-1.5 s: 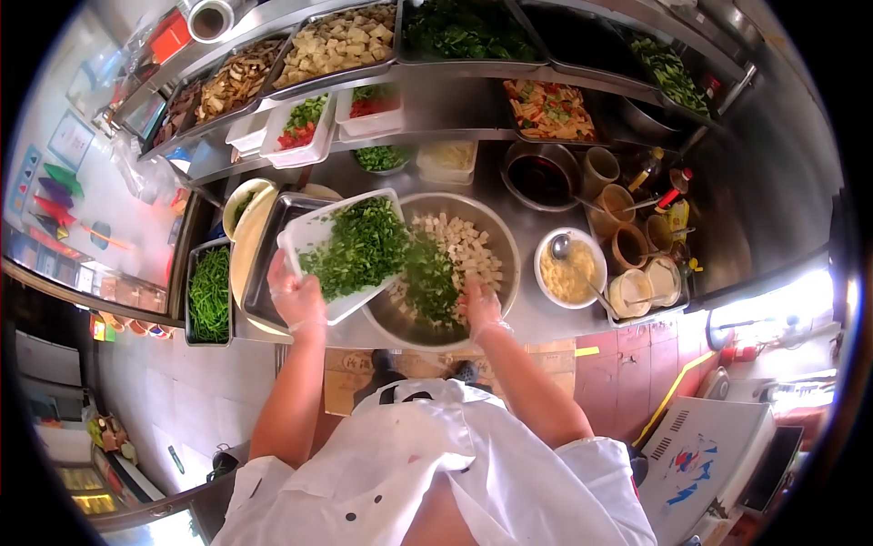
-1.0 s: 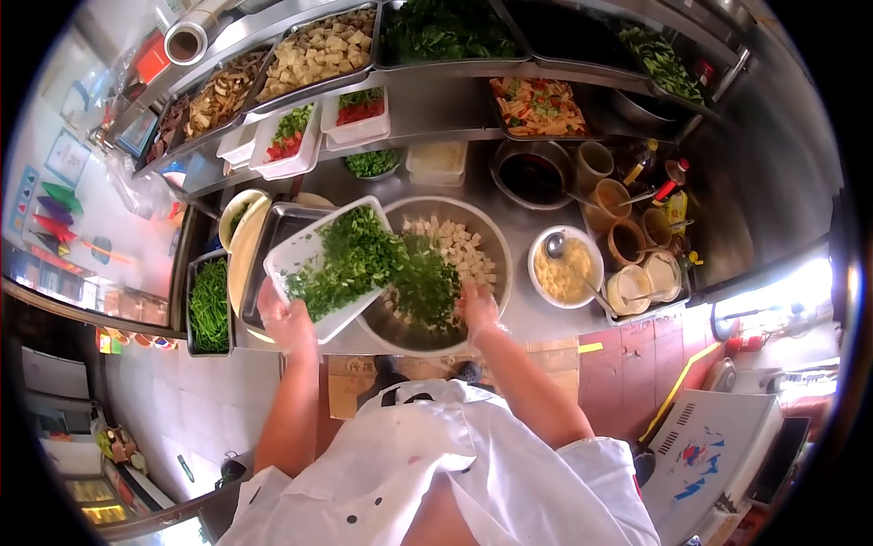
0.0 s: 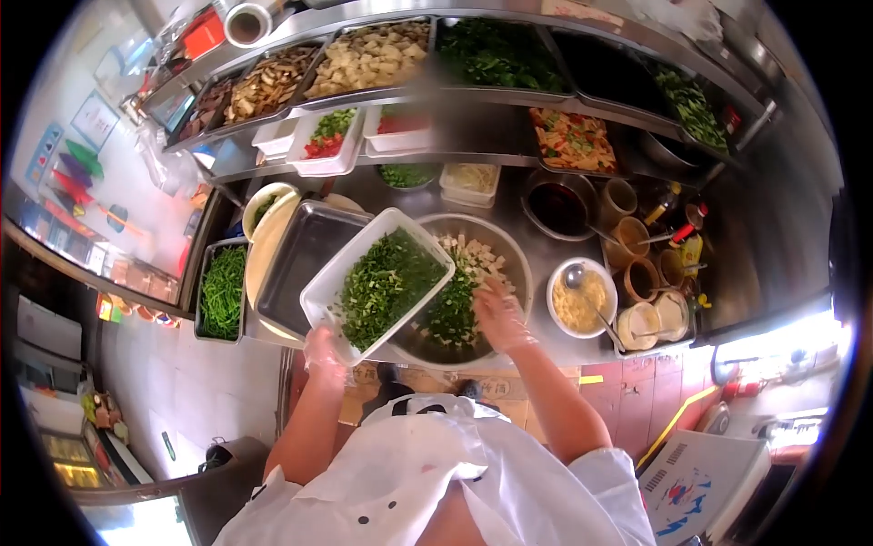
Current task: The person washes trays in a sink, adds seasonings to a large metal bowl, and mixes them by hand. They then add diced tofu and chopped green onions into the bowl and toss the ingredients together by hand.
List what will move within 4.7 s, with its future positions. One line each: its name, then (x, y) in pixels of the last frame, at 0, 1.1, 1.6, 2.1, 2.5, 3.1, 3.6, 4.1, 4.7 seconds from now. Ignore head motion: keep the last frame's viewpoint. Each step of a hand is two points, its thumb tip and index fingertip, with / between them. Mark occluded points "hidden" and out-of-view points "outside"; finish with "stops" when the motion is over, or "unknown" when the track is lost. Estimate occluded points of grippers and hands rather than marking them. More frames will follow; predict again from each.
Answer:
white plastic tub of chopped green onions: (378, 285) (400, 298) (338, 295) (275, 258) (253, 250) (228, 247) (216, 170) (229, 154) (229, 154)
left hand: (327, 328)/(330, 317) (345, 322)/(332, 301) (284, 323)/(284, 314) (238, 302)/(245, 292) (219, 285)/(226, 283) (214, 284)/(216, 283) (199, 193)/(206, 197) (302, 237)/(304, 238) (389, 257)/(385, 251)
right hand: (481, 304)/(480, 291) (412, 318)/(418, 286) (431, 265)/(437, 241) (410, 271)/(427, 255) (400, 295)/(410, 283) (410, 300)/(417, 295) (418, 309)/(424, 300) (448, 273)/(458, 260) (531, 284)/(535, 284)

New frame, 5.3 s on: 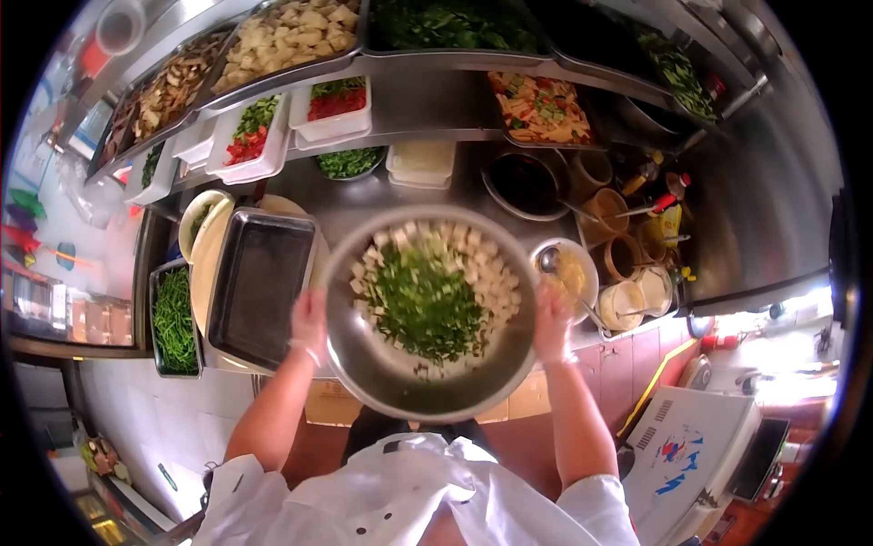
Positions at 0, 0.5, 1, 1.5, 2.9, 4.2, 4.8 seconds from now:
large metal mixing bowl: (431, 311) (426, 336) (431, 336) (440, 322) (432, 317) (433, 313) (440, 313)
left hand: (318, 288)/(322, 293) (318, 309)/(324, 309) (325, 309)/(332, 312) (353, 274)/(352, 266) (332, 271)/(338, 280) (345, 264)/(348, 266) (329, 270)/(338, 273)
right hand: (544, 290)/(541, 276) (542, 307)/(534, 294) (535, 312)/(537, 298) (506, 380)/(508, 374) (533, 290)/(535, 281) (532, 300)/(533, 293) (554, 282)/(550, 275)

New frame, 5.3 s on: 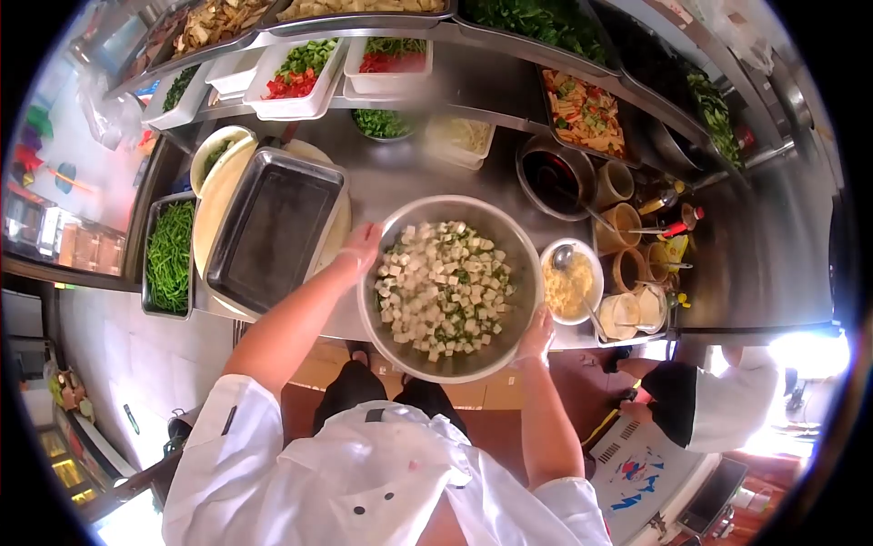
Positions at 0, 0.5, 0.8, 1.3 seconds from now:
large metal mixing bowl: (450, 288) (450, 297) (455, 265) (454, 278)
left hand: (380, 226)/(379, 232) (357, 280)/(361, 279) (360, 213)/(363, 219) (354, 225)/(360, 233)
right hand: (535, 308)/(541, 306) (546, 305)/(539, 300) (565, 253)/(558, 248) (562, 272)/(557, 267)

